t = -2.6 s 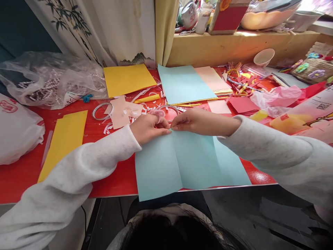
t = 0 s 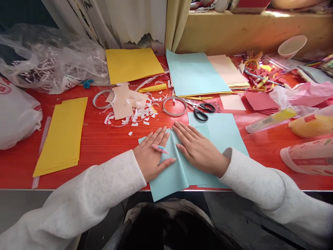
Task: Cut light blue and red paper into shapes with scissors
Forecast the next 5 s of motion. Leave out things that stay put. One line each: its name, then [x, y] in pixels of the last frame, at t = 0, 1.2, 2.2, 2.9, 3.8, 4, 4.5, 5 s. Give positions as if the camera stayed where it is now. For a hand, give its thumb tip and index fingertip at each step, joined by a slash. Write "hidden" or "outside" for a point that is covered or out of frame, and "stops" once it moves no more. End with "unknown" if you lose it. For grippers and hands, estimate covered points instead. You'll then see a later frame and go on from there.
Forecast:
light blue paper piece with a ragged edge: [164, 171] [162, 165] [161, 163] [156, 164] [149, 160] [145, 163] [176, 154] [188, 163]
light blue paper half-sheet: [200, 157] [202, 154] hidden hidden [225, 154] stops
left hand: [176, 160]/[169, 133] [177, 168]/[170, 137] [177, 168]/[169, 137] [169, 168]/[163, 138] [144, 202]/[153, 171] [126, 208]/[140, 180] [143, 160]/[140, 154] [158, 168]/[152, 154]

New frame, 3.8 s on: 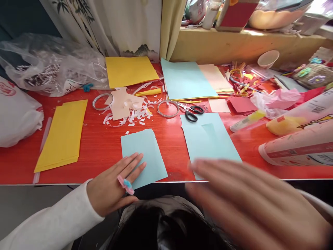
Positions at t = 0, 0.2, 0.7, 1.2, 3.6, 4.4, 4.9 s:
light blue paper piece with a ragged edge: [144, 156] [140, 157] [166, 147] [177, 156] [165, 132] stops
red paper square: [242, 105] [242, 105] [242, 105] [242, 105] [242, 105] [247, 102] [256, 98]
left hand: [139, 194]/[147, 165] [123, 196]/[135, 171] [138, 152]/[135, 148] [151, 160]/[147, 151] [152, 125]/[150, 125] stops

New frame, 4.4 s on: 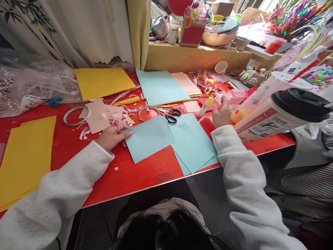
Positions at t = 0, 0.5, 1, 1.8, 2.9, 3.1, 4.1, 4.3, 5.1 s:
light blue paper piece with a ragged edge: [149, 138] [149, 139] [150, 138] [153, 124] [153, 142] [151, 128] [150, 113] stops
red paper square: [212, 103] [219, 99] [241, 76] [138, 129] [143, 128] [136, 118] [135, 122] stops
left hand: [136, 133]/[134, 134] [136, 134]/[133, 133] [134, 132]/[133, 131] [135, 134]/[135, 124] [138, 132]/[137, 130] [130, 124]/[125, 131] [131, 126]/[129, 132] stops
right hand: [215, 105]/[222, 94] [223, 105]/[221, 102] [246, 89]/[249, 94] [148, 126]/[155, 129] [151, 123]/[153, 118] [162, 106]/[164, 102] [146, 125]/[146, 123] [146, 128]/[147, 127] [145, 129]/[144, 127]

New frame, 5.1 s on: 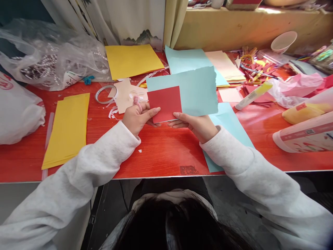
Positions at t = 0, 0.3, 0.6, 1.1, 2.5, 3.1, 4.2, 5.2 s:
light blue paper piece with a ragged edge: [183, 94] [182, 93] [182, 93] [182, 92] [180, 89] [177, 88] [158, 74] [157, 72]
red paper square: [165, 104] [165, 104] [165, 104] [165, 105] [163, 102] [159, 106] [146, 96] [147, 97]
black-handled scissors: hidden hidden hidden hidden hidden hidden [206, 94] [226, 90]
left hand: [161, 108]/[157, 113] [160, 108]/[156, 113] [160, 108]/[156, 112] [161, 109]/[159, 111] [160, 107]/[155, 111] [166, 112]/[162, 118] [152, 100]/[151, 110] [153, 101]/[152, 112]
right hand: [175, 113]/[173, 111] [176, 109]/[172, 107] [174, 111]/[171, 109] [174, 110]/[172, 108] [177, 105]/[175, 113] [174, 112]/[172, 118] [208, 97]/[212, 86] [243, 104]/[202, 88]

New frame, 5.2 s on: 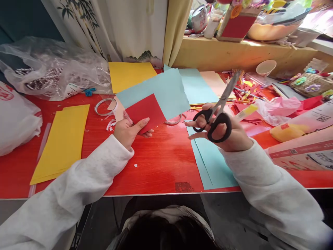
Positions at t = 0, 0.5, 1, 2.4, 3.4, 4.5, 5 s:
light blue paper piece with a ragged edge: [156, 93] [156, 91] [161, 94] [163, 98] stops
red paper square: [146, 114] [145, 113] [149, 116] [152, 118] stops
black-handled scissors: [217, 114] [186, 140] [185, 140] [182, 140] stops
left hand: [151, 118]/[149, 128] [151, 118]/[150, 127] [154, 121]/[154, 131] [157, 124]/[157, 134] stops
right hand: [230, 131]/[196, 109] [177, 148]/[176, 143] [178, 146]/[172, 143] [172, 144]/[172, 140] [171, 143]/[172, 144] [172, 145]/[177, 148] [172, 145]/[175, 146]

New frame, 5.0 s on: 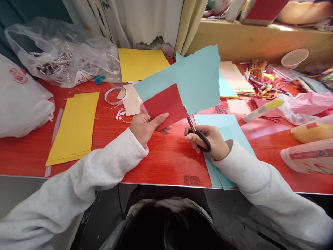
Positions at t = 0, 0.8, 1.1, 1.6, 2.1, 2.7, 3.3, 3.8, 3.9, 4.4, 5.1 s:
light blue paper piece with a ragged edge: [181, 84] [181, 85] [181, 84] [167, 71] [180, 81] [189, 90] [188, 91] [186, 90] stops
red paper square: [165, 107] [166, 107] [165, 107] [153, 95] [163, 104] [173, 111] stops
black-handled scissors: [194, 132] [196, 130] [196, 131] [201, 130] [199, 132] [198, 128] stops
left hand: [171, 111]/[169, 125] [171, 113]/[169, 125] [170, 112]/[168, 124] [159, 100]/[157, 113] [166, 111]/[166, 123] [177, 118]/[173, 128] stops
right hand: [185, 137]/[187, 138] [191, 133]/[186, 137] [192, 135]/[185, 137] [200, 135]/[189, 135] [192, 136]/[189, 140] [191, 131]/[185, 134] [189, 131]/[188, 134] [189, 130]/[190, 137] [189, 131]/[189, 136] [189, 130]/[189, 136] [196, 128]/[186, 135]

